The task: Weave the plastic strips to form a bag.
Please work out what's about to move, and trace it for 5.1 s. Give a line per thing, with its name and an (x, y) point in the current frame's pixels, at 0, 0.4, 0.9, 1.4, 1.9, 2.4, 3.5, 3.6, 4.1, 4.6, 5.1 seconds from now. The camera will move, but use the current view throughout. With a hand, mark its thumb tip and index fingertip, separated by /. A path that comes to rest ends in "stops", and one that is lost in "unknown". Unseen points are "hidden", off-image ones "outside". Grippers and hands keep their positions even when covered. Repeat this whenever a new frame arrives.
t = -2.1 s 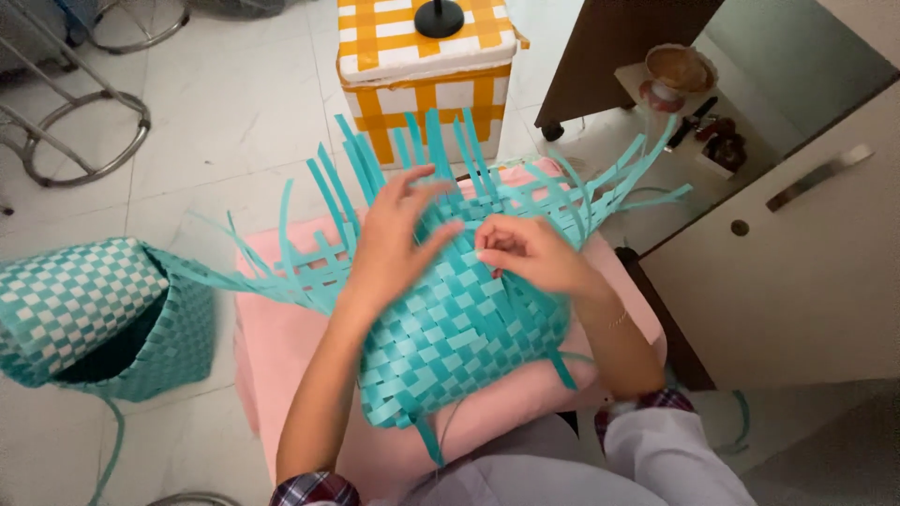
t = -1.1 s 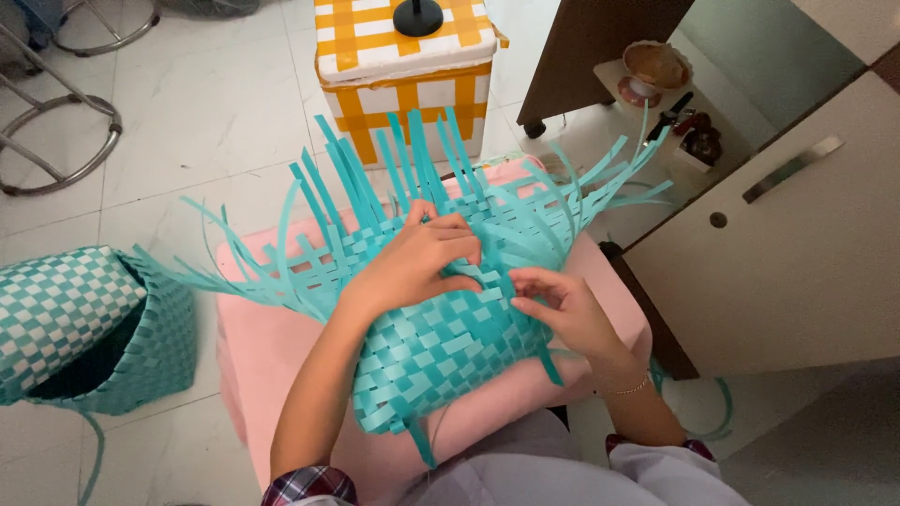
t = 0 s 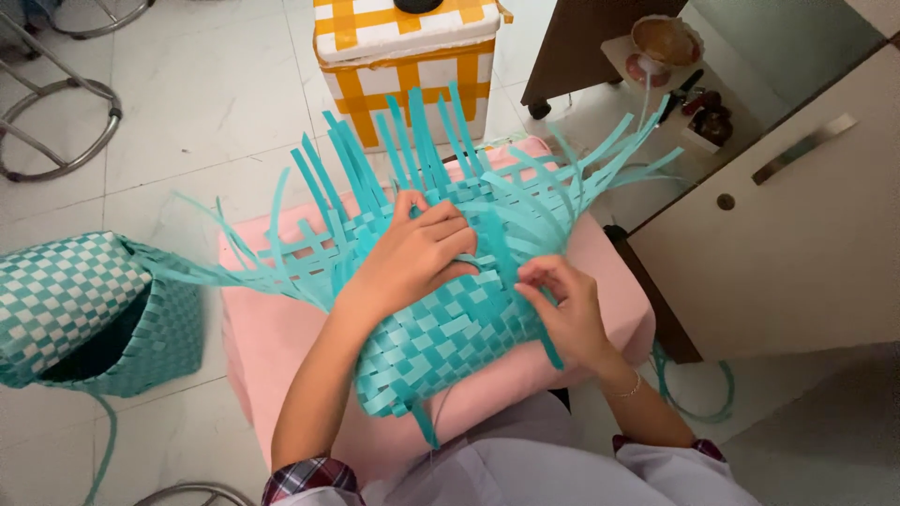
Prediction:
left hand: (477, 268)/(460, 254) (482, 271)/(463, 253) (492, 267)/(472, 248) (493, 269)/(474, 246) (483, 260)/(469, 241) (489, 257)/(471, 242) (485, 250)/(470, 237) (483, 249)/(469, 241) (478, 232)/(492, 205) (458, 222)/(472, 189) (477, 309)/(467, 304)
right hand: (516, 283)/(519, 269) (505, 290)/(504, 293) (515, 271)/(510, 283) (507, 273)/(505, 267) (471, 330)/(474, 311) (476, 313)/(483, 317) (515, 293)/(547, 262) (528, 260)/(543, 232) (479, 240)/(477, 224) (469, 235)/(467, 206) (474, 226)/(470, 220)

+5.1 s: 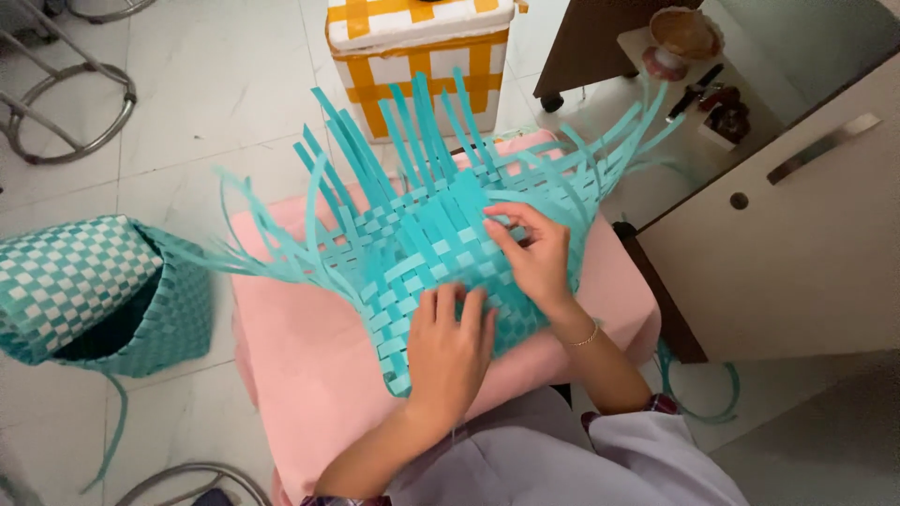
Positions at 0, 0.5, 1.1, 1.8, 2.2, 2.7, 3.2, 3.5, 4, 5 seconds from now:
partly woven teal plastic-strip bag: (457, 261) (456, 251) (454, 253) (452, 252) (457, 255) (457, 265) (457, 268) (461, 274) (464, 275) (470, 280)
left hand: (489, 304)/(479, 299) (481, 294)/(469, 301) (473, 289)/(467, 302) (472, 312)/(466, 302) (489, 251)/(493, 192) (507, 254)/(498, 242) (503, 257)/(490, 250) (494, 247)/(482, 240) (501, 243)/(489, 241) (526, 294)/(549, 253)
right hand: (488, 219)/(485, 213) (488, 218)/(490, 207) (485, 218)/(490, 208) (487, 220)/(491, 211) (551, 221)/(529, 200) (524, 291)/(532, 255) (521, 295)/(527, 267) (520, 281)/(524, 254) (525, 268)/(524, 268) (557, 266)/(549, 256)

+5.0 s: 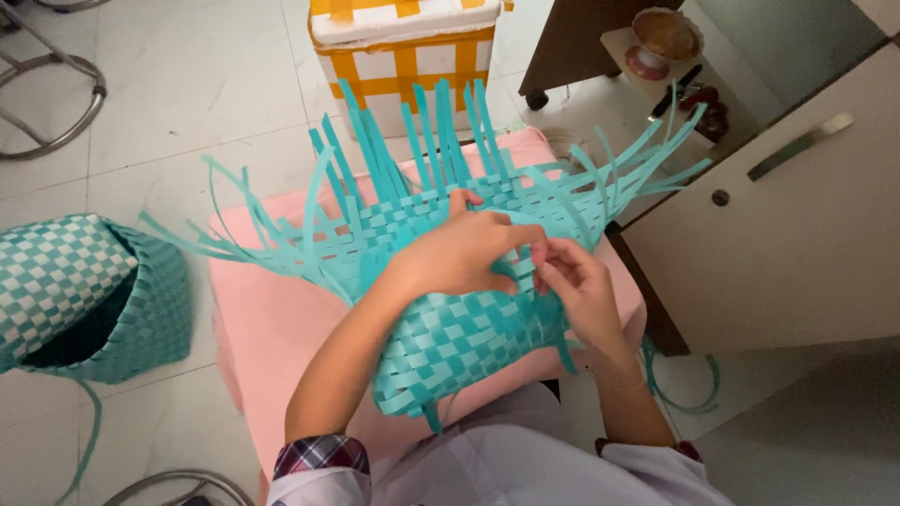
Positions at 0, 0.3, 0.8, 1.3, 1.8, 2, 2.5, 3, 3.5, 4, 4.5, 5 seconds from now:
left hand: (513, 290)/(534, 250) (502, 285)/(525, 259) (501, 281)/(509, 260) (506, 284)/(511, 251) (507, 289)/(502, 256) (505, 287)/(494, 255) (505, 284)/(494, 265) (510, 275)/(520, 226) (475, 252)/(491, 214) (449, 237)/(462, 212) (466, 268)/(474, 241) (479, 279)/(488, 263)
right hand: (542, 262)/(534, 252) (522, 282)/(506, 267) (523, 280)/(526, 272) (525, 286)/(529, 257) (517, 277)/(520, 275) (527, 272)/(520, 274) (527, 279)/(521, 260) (524, 278)/(521, 256) (513, 278)/(509, 263) (516, 277)/(508, 263) (517, 276)/(513, 272) (521, 263)/(516, 249)

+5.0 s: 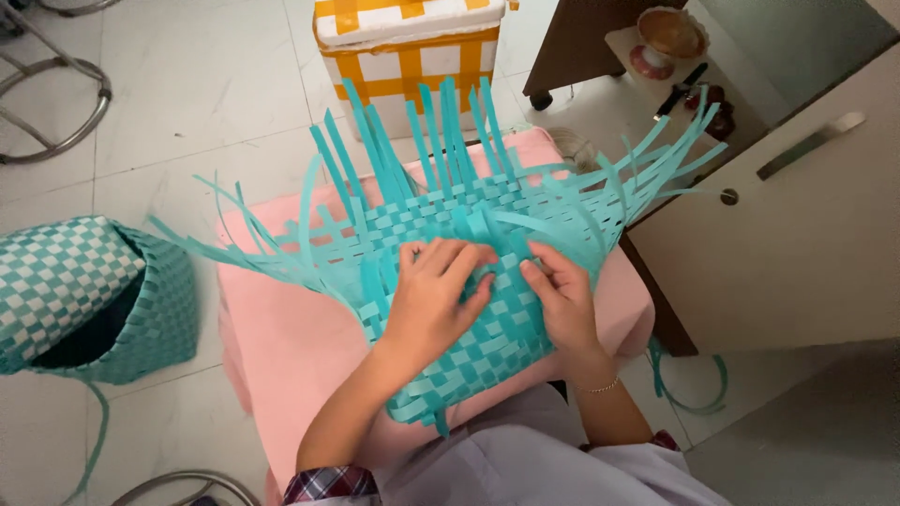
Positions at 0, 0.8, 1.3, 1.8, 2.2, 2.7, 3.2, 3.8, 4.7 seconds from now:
left hand: (487, 279)/(497, 263) (424, 267)/(381, 265) (407, 253)/(379, 262) (403, 243)/(379, 266) (391, 238)/(368, 268) (390, 292)/(399, 290) (421, 285)/(416, 291) (423, 290)/(425, 297) (429, 309)/(445, 321)
right hand: (528, 263)/(523, 250) (531, 263)/(537, 276) (528, 259)/(524, 264) (534, 262)/(527, 255) (525, 267)/(524, 257) (527, 259)/(532, 250) (546, 248)/(548, 243) (546, 252)/(545, 250) (539, 259)/(541, 255)

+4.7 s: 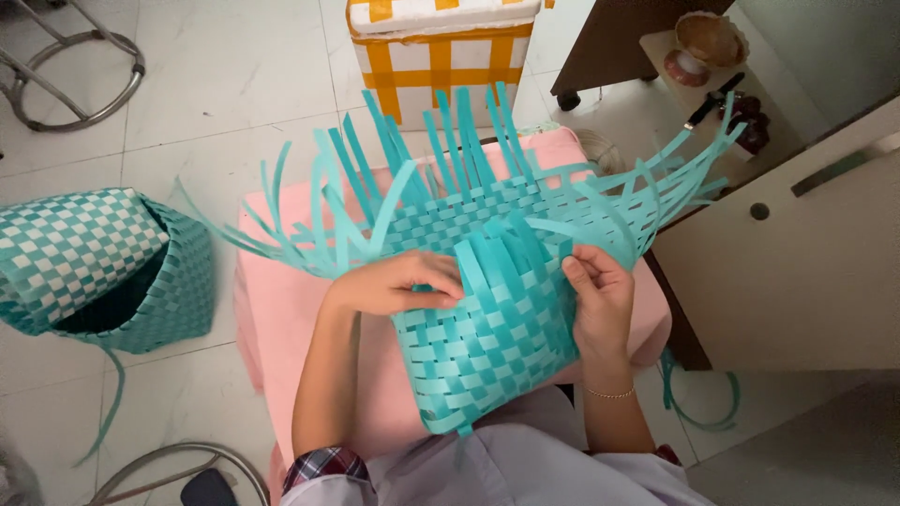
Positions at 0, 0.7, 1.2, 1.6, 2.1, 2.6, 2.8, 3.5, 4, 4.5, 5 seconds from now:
partly woven teal plastic-strip bag: (487, 285) (483, 276) (471, 266) (474, 267) (474, 268) (475, 270) (473, 270) (479, 269) stops
left hand: (458, 300)/(474, 313) (472, 300)/(441, 291) (426, 252)/(423, 233) (446, 328)/(449, 250) (432, 270)/(447, 253) (438, 272)/(448, 261) (434, 275)/(444, 265) (484, 373)/(462, 263) (526, 343)/(460, 264) (513, 344)/(466, 261) (514, 349)/(472, 271)
right hand: (569, 259)/(572, 255) (572, 252)/(570, 255) (548, 239)/(545, 241) (558, 245)/(552, 245) (563, 246)/(554, 247) (563, 246)/(555, 248) (559, 245)/(553, 250) (568, 240)/(560, 247) (555, 247)/(555, 251) (549, 255)/(550, 251) (553, 266)/(552, 262)

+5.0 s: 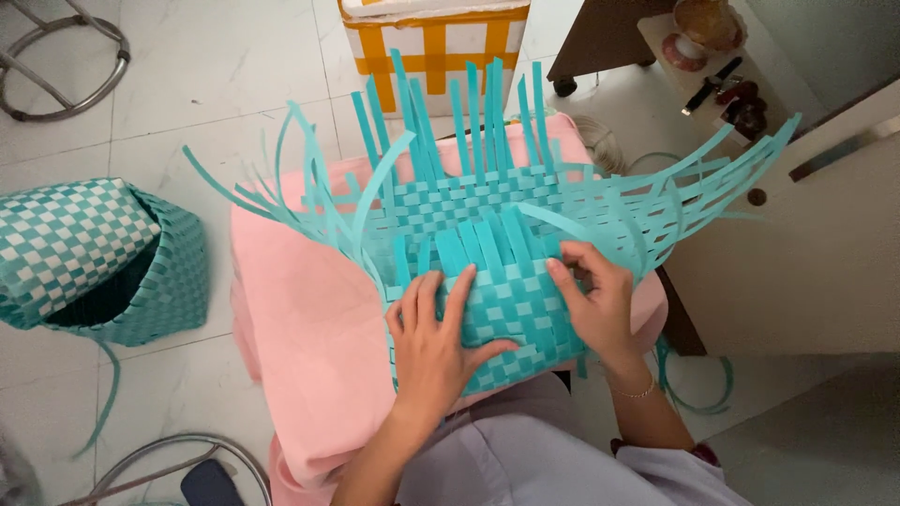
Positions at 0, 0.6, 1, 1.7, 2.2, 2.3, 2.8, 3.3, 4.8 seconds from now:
left hand: (514, 346)/(471, 268) (456, 303)/(458, 266) (436, 299)/(446, 248) (437, 275)/(448, 243) (434, 269)/(441, 241) (433, 268)/(440, 241) (430, 266)/(435, 237) (430, 265)/(437, 238) (435, 267)/(445, 248)
right hand: (554, 261)/(553, 256) (514, 373)/(520, 313) (461, 382)/(479, 330) (430, 414)/(431, 356) (425, 395)/(427, 361) (437, 397)/(450, 350) (486, 363)/(511, 308) (485, 364)/(520, 305) (493, 380)/(519, 303)

